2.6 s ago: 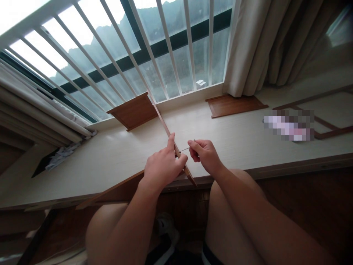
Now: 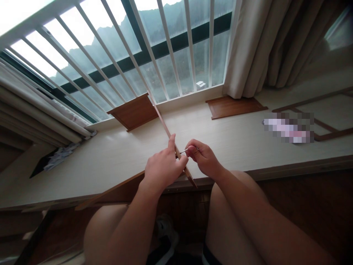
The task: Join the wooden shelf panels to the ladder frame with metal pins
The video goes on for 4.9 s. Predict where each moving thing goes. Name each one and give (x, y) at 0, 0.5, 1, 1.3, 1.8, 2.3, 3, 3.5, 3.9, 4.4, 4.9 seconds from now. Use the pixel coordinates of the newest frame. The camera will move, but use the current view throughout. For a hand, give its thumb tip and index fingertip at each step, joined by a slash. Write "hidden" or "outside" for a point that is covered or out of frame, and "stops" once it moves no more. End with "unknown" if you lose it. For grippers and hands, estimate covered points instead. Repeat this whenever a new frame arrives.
left hand: (183, 154)/(174, 134) (185, 154)/(175, 134) (183, 155)/(174, 134) (183, 155)/(174, 134) (185, 154)/(174, 134) (184, 154)/(174, 134) (184, 154)/(175, 134) (184, 154)/(174, 134) (184, 154)/(175, 135) (185, 153)/(177, 137) (187, 162)/(187, 149)
right hand: (189, 147)/(189, 155) (190, 145)/(191, 158) (189, 143)/(198, 158) (192, 144)/(197, 157) (189, 147)/(191, 157) (189, 145)/(193, 159) (189, 146)/(192, 157) (189, 146)/(191, 158) (188, 147)/(191, 158) (187, 149)/(188, 154) (188, 149)/(186, 153)

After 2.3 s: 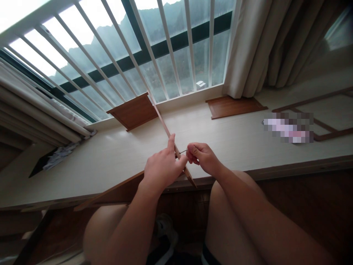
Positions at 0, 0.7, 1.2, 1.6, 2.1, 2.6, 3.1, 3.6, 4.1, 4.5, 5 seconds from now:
left hand: (183, 154)/(174, 134) (183, 154)/(174, 134) (184, 154)/(174, 134) (184, 154)/(175, 135) (184, 153)/(176, 136) (187, 162)/(187, 149) (193, 185)/(201, 176) stops
right hand: (188, 144)/(192, 159) (189, 146)/(191, 157) (189, 146)/(191, 158) (188, 147)/(191, 158) (186, 149)/(187, 153) (188, 149)/(185, 153) (193, 149)/(187, 154) (192, 146)/(183, 151) (193, 145)/(185, 153) (191, 143)/(189, 156) (190, 143)/(190, 154)

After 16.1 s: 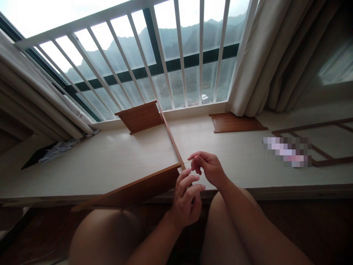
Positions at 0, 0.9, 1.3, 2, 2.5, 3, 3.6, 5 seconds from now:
right hand: (196, 156)/(190, 160) (195, 158)/(189, 160) (195, 155)/(191, 166) (194, 157)/(190, 162) (195, 156)/(190, 166) (195, 154)/(195, 168) (198, 152)/(196, 163) (193, 158)/(189, 161)

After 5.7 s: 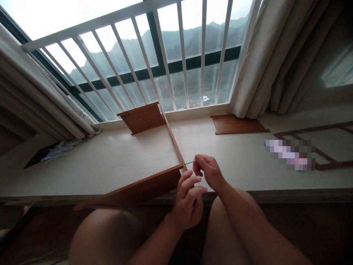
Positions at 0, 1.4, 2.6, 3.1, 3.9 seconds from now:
right hand: (196, 155)/(197, 170) (195, 159)/(195, 170) (194, 157)/(193, 163) (195, 158)/(192, 162) (195, 155)/(198, 171)

